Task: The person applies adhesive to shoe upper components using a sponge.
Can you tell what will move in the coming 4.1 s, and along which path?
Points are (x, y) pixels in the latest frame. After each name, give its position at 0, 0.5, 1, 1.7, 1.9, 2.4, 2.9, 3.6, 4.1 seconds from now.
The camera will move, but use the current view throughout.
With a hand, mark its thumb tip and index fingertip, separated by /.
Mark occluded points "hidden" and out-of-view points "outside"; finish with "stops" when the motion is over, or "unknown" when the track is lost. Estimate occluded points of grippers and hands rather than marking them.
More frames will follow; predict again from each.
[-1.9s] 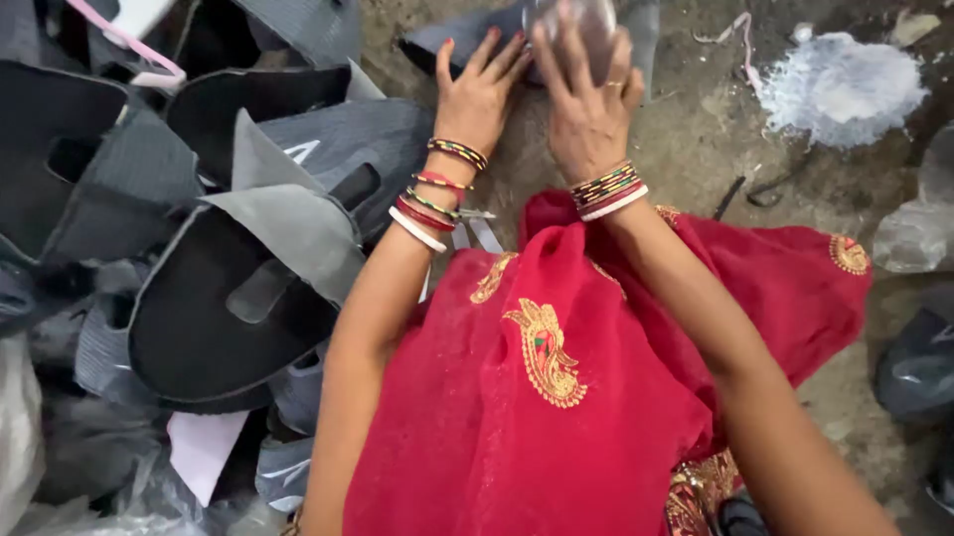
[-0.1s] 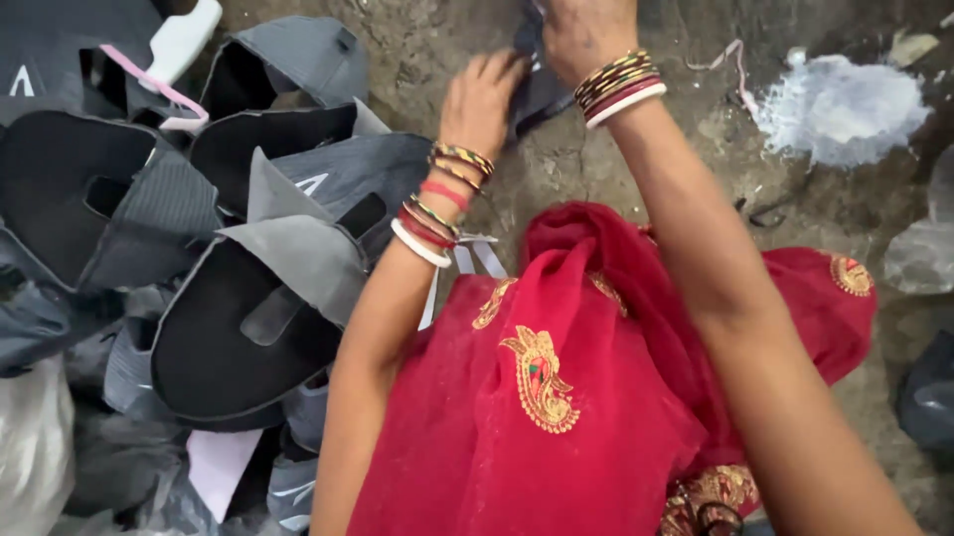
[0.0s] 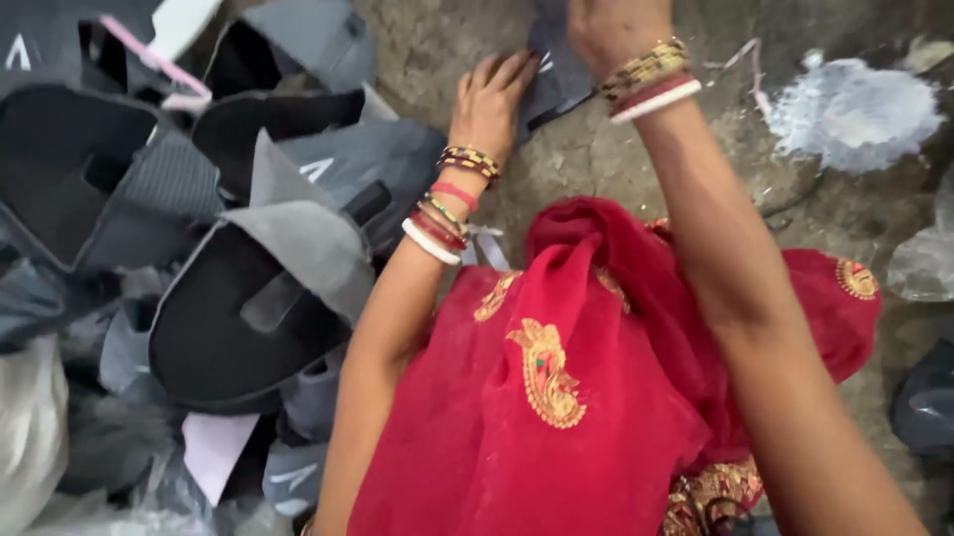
brown sponge block with white adhesive: hidden (599, 52) (791, 94) (776, 97) (765, 105) (786, 112) (830, 79) (847, 60) (847, 60)
gray shoe upper with white logo: (555, 74) (563, 68) (587, 43) hidden hidden hidden hidden hidden hidden
gray shoe upper with black and white lining: (98, 179) (98, 179) (98, 179) (98, 179) (98, 179) (116, 115) (508, 30) outside outside
left hand: (512, 97)/(535, 57) (528, 108)/(544, 62) (538, 91)/(514, 70) (435, 26)/outside (9, 173)/outside outside (420, 24)/(402, 2) (486, 49)/(490, 2) (506, 8)/outside
right hand: (595, 18)/(592, 15) (596, 110)/(570, 62) (794, 120)/(822, 63) (781, 114)/(806, 61) (775, 121)/(798, 72) (794, 130)/(815, 82) (793, 108)/(848, 54) (516, 32)/outside (507, 27)/(502, 0)

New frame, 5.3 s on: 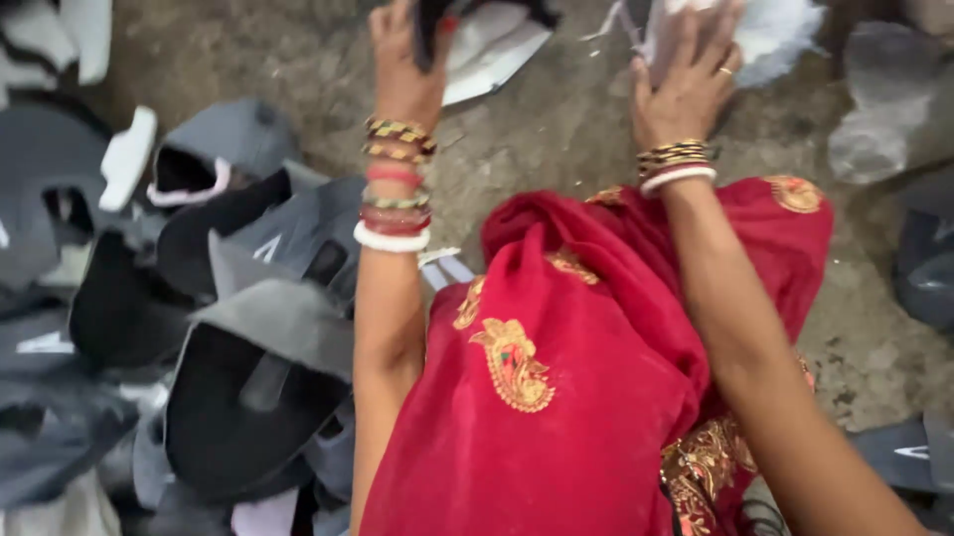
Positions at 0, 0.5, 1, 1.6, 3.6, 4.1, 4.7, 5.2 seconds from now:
brown sponge block with white adhesive: (683, 33) (724, 61) (489, 62) (422, 107) (486, 48) (488, 63) (491, 82) (496, 89)
gray shoe upper with black and white lining: (477, 37) (496, 59) (441, 75) (389, 90) (501, 15) (489, 20) (472, 27) (446, 55)
right hand: (637, 71)/(700, 9) (712, 93)/(737, 41) (494, 112)/(473, 90) (443, 147)/(414, 114) (488, 84)/(463, 42) (471, 41)/(454, 11) (499, 106)/(461, 77) (515, 121)/(480, 87)

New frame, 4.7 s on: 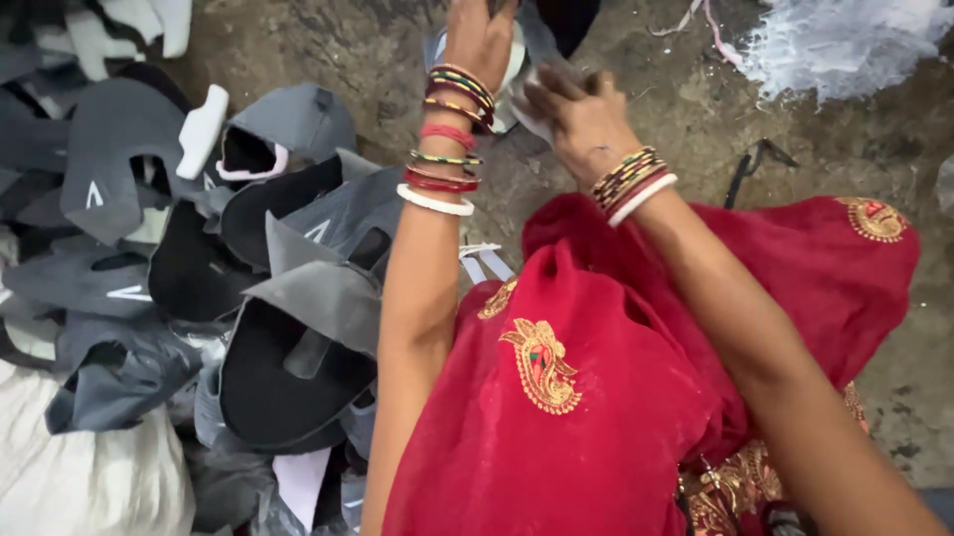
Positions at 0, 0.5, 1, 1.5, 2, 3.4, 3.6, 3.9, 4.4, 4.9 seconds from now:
brown sponge block with white adhesive: (540, 98) (542, 111) (466, 114) (613, 116) (667, 98) (777, 25) (767, 35) (767, 66) stops
gray shoe upper with black and white lining: (529, 33) (495, 67) (461, 68) (433, 51) hidden hidden hidden hidden hidden hidden
gray shoe upper with black and white lining: hidden hidden hidden hidden hidden hidden hidden (375, 29) (547, 86) (570, 136)
left hand: (510, 4)/outside (469, 62)/(458, 38) (434, 96)/(427, 81) (385, 40)/(367, 28) outside unknown
right hand: (548, 118)/(511, 87) (562, 137)/(529, 102) (477, 161)/(461, 128) (639, 120)/(625, 75) (687, 98)/(687, 48) (723, 88)/(755, 35) (698, 84)/(752, 35) (601, 94)/(598, 79) (565, 126)/(570, 153) (580, 148)/(570, 155)

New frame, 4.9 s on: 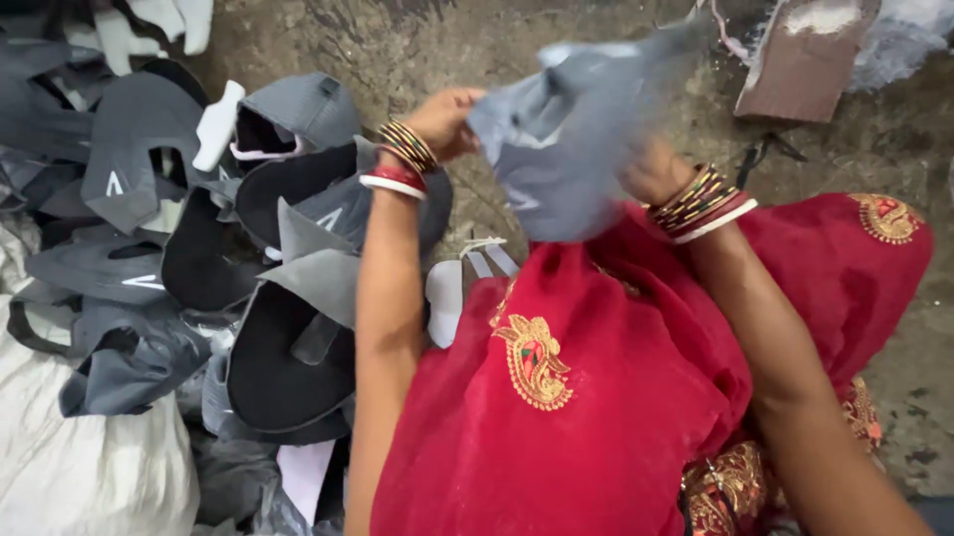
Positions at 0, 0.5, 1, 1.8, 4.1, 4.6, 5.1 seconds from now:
brown sponge block with white adhesive: (805, 60) (805, 60) (805, 60) (805, 60) (809, 10) (637, 51) (479, 25)
gray shoe upper with black and white lining: (581, 131) (532, 138) (583, 98) (521, 49) (518, 45) hidden hidden
left hand: (482, 115)/(487, 116) (553, 133)/(554, 95) (493, 75)/(502, 83) (471, 82)/(440, 21) (479, 20)/(484, 23) unknown
right hand: (591, 142)/(581, 150) (568, 142)/(582, 171) (591, 118)/(589, 147) (561, 48)/(566, 87) (785, 45)/outside (680, 62)/(679, 19) (526, 86)/(507, 40)

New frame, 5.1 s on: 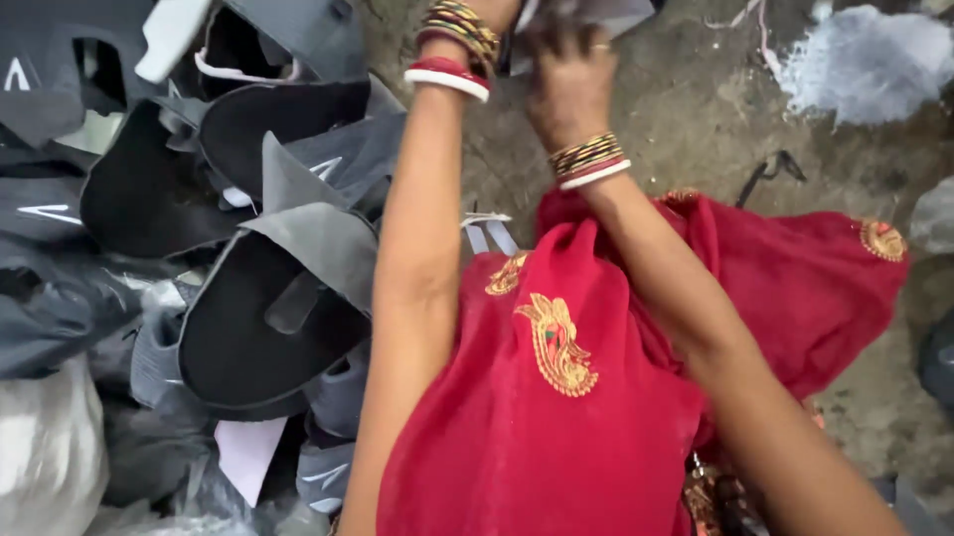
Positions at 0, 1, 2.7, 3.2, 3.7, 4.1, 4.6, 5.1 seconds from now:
brown sponge block with white adhesive: (552, 27) hidden (669, 35) (663, 49) (687, 98) (708, 141) (672, 173) (525, 118)
gray shoe upper with black and white lining: hidden (512, 25) outside (634, 1) outside (617, 14) (499, 65) (497, 65)
right hand: (556, 91)/(548, 40) (493, 62)/(480, 31) (624, 74)/(618, 42) (639, 62)/(640, 17) (634, 40)/(636, 2) (699, 148)/(707, 100) (670, 176)/(662, 126) (503, 159)/(496, 122)

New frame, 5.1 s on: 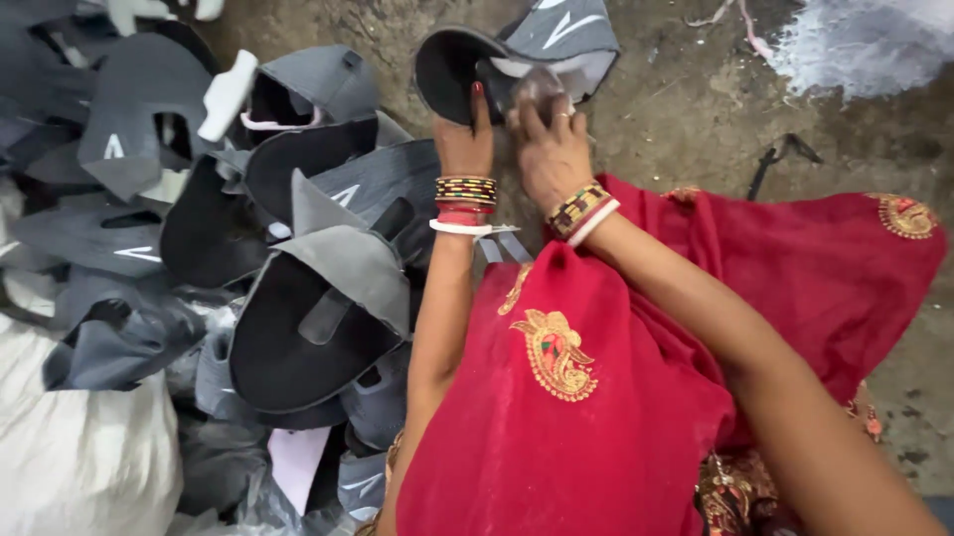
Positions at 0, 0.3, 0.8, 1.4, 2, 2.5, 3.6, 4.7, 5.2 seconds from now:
brown sponge block with white adhesive: (540, 95) (656, 133) (790, 41) (849, 54) (932, 73) (906, 95) stops
gray shoe upper with black and white lining: (514, 57) (508, 23) hidden hidden hidden hidden hidden hidden hidden
gray shoe upper with pink strip: (310, 89) (310, 89) (310, 89) (323, 99) (329, 0) (588, 30) (266, 50) stops
gray shoe upper with black lining: (298, 158) (298, 158) (298, 158) (298, 158) (298, 158) (298, 158) (335, 138) (654, 115) (545, 33)
left hand: (480, 88)/(471, 85) (473, 55)/(468, 49) outside (377, 94)/(288, 70) (342, 51)/(303, 22) (604, 139)/(635, 98) (302, 145)/(232, 141) (560, 165)/(526, 65) (478, 14)/outside
right hand: (526, 145)/(516, 110) (663, 150)/(647, 103) (792, 52)/outside (857, 54)/(883, 4) (883, 83)/outside (666, 111)/(635, 132) (680, 93)/(651, 121) (656, 62)/(660, 19) (665, 93)/(704, 15)

